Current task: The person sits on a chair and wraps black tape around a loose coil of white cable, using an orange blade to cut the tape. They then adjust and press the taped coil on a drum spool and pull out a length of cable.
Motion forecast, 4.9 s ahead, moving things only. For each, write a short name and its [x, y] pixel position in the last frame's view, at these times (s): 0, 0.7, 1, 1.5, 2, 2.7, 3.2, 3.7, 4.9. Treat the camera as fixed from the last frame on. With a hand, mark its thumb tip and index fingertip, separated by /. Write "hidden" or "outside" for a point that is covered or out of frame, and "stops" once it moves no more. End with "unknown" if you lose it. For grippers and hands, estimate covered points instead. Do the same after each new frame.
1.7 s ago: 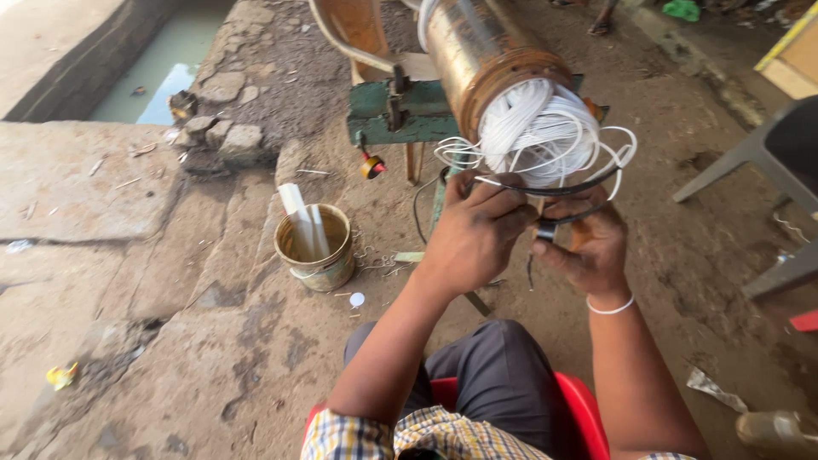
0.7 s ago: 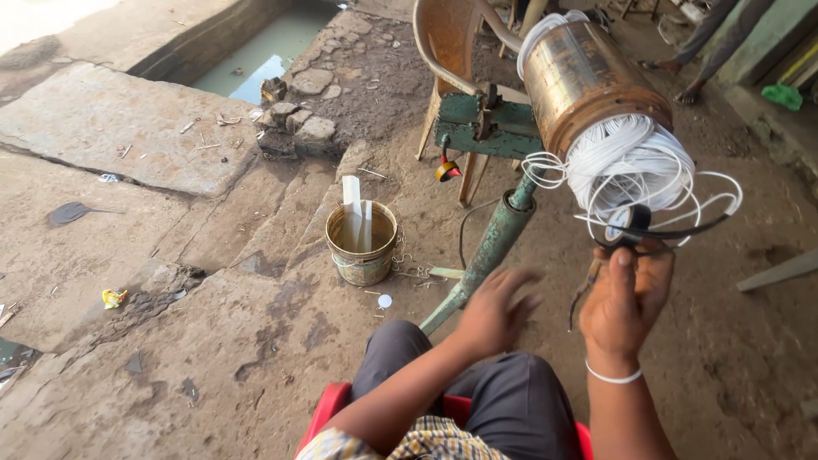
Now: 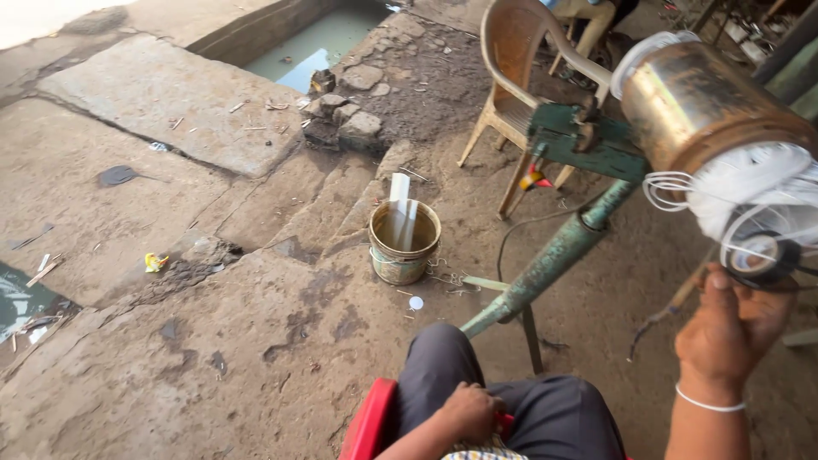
black tape roll: [759, 253] [739, 256] [712, 252] [668, 253] [648, 299] [655, 271] [647, 309] [644, 272] [646, 280]
black lead cable: [773, 286] [755, 284] [730, 280] [678, 276] [675, 295] [691, 297] [685, 300] [673, 301] [672, 303]
left hand: [508, 439]/[511, 416] [487, 426]/[488, 408] [471, 433]/[472, 424] [521, 400]/[525, 397] [623, 293]/[660, 277] [642, 300]/[649, 290] [639, 296]/[639, 287] [626, 296]/[634, 284] [634, 300]/[637, 293]
right hand: [717, 277]/[749, 267] [696, 270]/[736, 264] [666, 272]/[708, 253] [628, 261]/[651, 245] [627, 312]/[655, 292] [651, 304]/[661, 296] [626, 318]/[654, 288] [630, 303]/[644, 284] [617, 307]/[646, 302]

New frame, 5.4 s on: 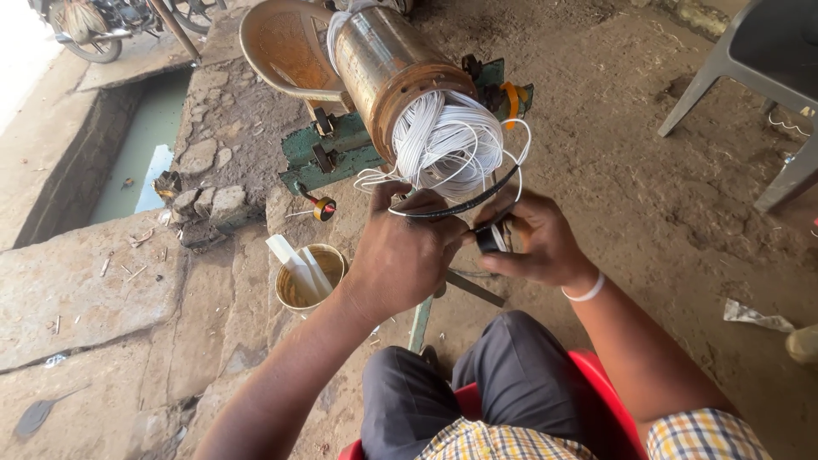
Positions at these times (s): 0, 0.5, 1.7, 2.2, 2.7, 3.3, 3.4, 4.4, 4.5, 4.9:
black tape roll: [491, 239] [471, 207] [485, 241] [493, 248] [457, 207] [481, 238] [485, 236] [482, 237] [483, 241] [464, 223]
black lead cable: [501, 213] [499, 219] [491, 219] [487, 217] [485, 220] [480, 218] [479, 219] [475, 223] [477, 223] [483, 221]
left hand: [463, 244]/[464, 238] [462, 244]/[468, 236] [451, 253]/[463, 244] [452, 246]/[462, 236] [449, 253]/[461, 242] stops
right hand: [488, 266]/[483, 220] [474, 250]/[485, 228] [491, 267]/[493, 241] [504, 273]/[481, 212] [469, 241]/[474, 219] [466, 266]/[469, 227] [474, 265]/[474, 222] [470, 259]/[470, 220] [480, 265]/[467, 224] [469, 250]/[474, 233]

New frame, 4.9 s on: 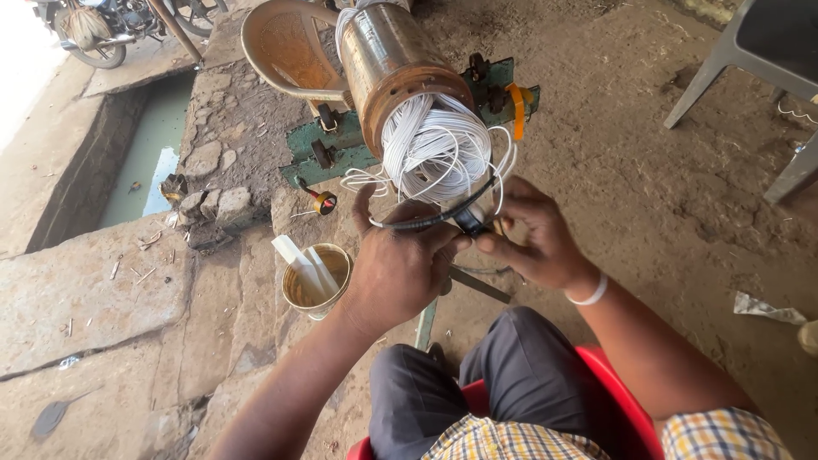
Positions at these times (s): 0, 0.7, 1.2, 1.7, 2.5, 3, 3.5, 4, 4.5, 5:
black tape roll: [469, 220] [468, 221] [488, 242] [462, 212] [489, 240] [484, 236] [469, 238] [485, 234] [458, 232] [489, 234]
black lead cable: [488, 217] [488, 215] [476, 221] [486, 214] [474, 225] [466, 234] [478, 216] [468, 226] [478, 205] [471, 223]
left hand: [453, 250]/[460, 242] [454, 251]/[465, 238] [457, 248]/[462, 241] [459, 250]/[469, 242] [451, 249]/[462, 244] [455, 250]/[464, 243] [447, 254]/[454, 247] [455, 245]/[459, 224] [449, 247]/[448, 234] [460, 241]/[462, 229]
right hand: [475, 247]/[479, 230] [491, 250]/[483, 215] [482, 277]/[472, 228] [487, 242]/[480, 213] [503, 263]/[480, 223] [490, 266]/[488, 230] [498, 264]/[473, 224] [490, 261]/[487, 224] [499, 249]/[473, 212] [489, 257]/[488, 221]

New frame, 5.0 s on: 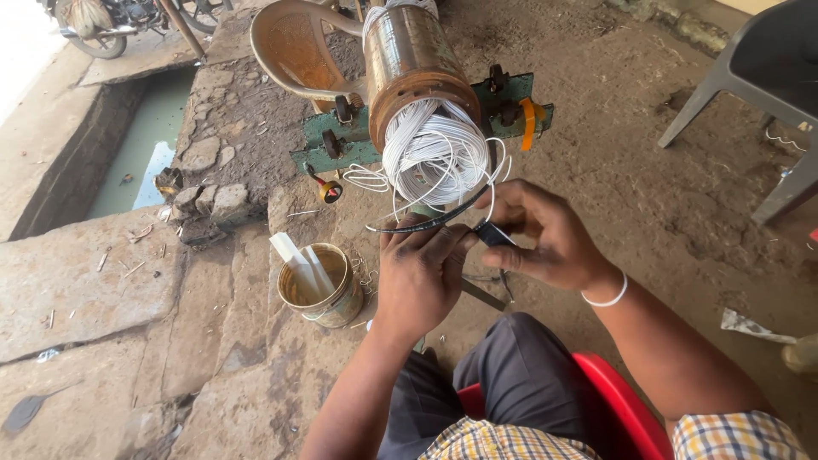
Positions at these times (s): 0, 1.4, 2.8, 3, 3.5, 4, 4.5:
black tape roll: [495, 238] [509, 220] [509, 209] [473, 209] [515, 208] [530, 156] [539, 118]
black lead cable: [477, 226] [481, 221] [476, 218] [471, 225] [492, 207] [494, 182] [489, 171]
left hand: [466, 243]/[468, 231] [475, 238]/[475, 218] [460, 240]/[465, 224] [465, 240]/[467, 223] [477, 228]/[484, 189] [498, 189]/[481, 192] [501, 193]/[494, 171]
right hand: [493, 259]/[493, 225] [493, 254]/[483, 215] [492, 239]/[482, 206] [493, 227]/[468, 201] [502, 229]/[524, 208] [516, 191]/[523, 174] [531, 170]/[531, 135]

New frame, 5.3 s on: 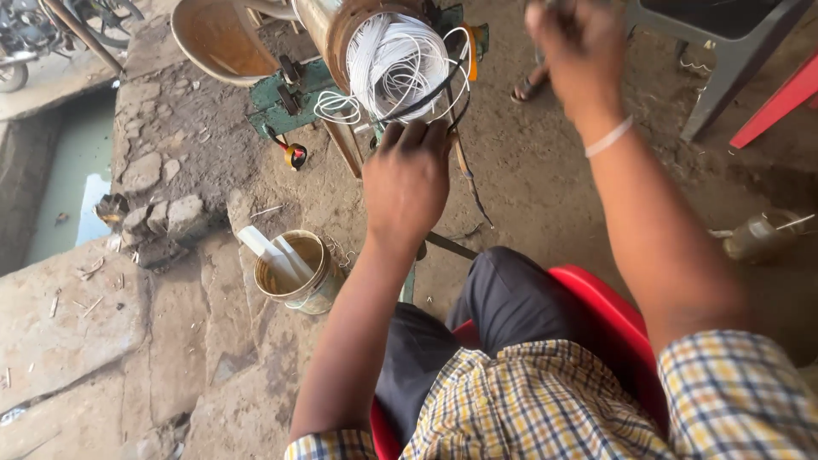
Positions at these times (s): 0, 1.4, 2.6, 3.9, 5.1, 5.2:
coil of white cable: [397, 66] [397, 66] [397, 66] [440, 47] stops
black lead cable: [454, 123] [479, 105] stops
left hand: [454, 133]/[444, 121] [487, 331]/[470, 301] [354, 70]/[323, 35] [414, 27]/[417, 16] [446, 71]/[409, 17] [438, 55]/[401, 5]
right hand: outside [462, 264]/[457, 253] [455, 275]/[449, 266] [470, 70]/[481, 29] [422, 70]/outside [431, 63]/[426, 2]

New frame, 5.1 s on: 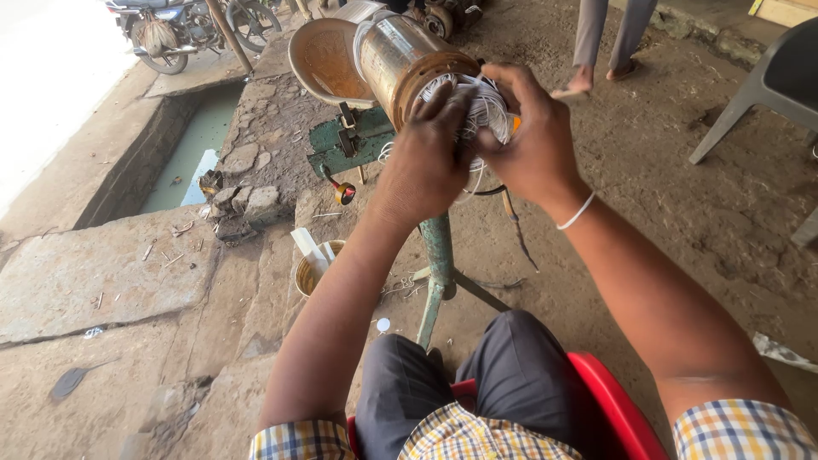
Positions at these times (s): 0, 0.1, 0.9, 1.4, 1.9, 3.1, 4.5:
coil of white cable: [468, 118] [466, 119] [455, 126] [449, 124] [456, 129] [430, 144] [425, 140]
left hand: [490, 135]/[466, 79] [481, 121]/[458, 69] [446, 157]/[418, 130] [441, 163]/[440, 125] [455, 131]/[458, 99] [426, 145]/[436, 122] [410, 158]/[418, 139]
right hand: [469, 129]/[486, 67] [479, 124]/[484, 69] [493, 110]/[489, 79] [493, 107]/[477, 82] [487, 136]/[493, 142] [456, 125]/[463, 125] [458, 136]/[443, 129]

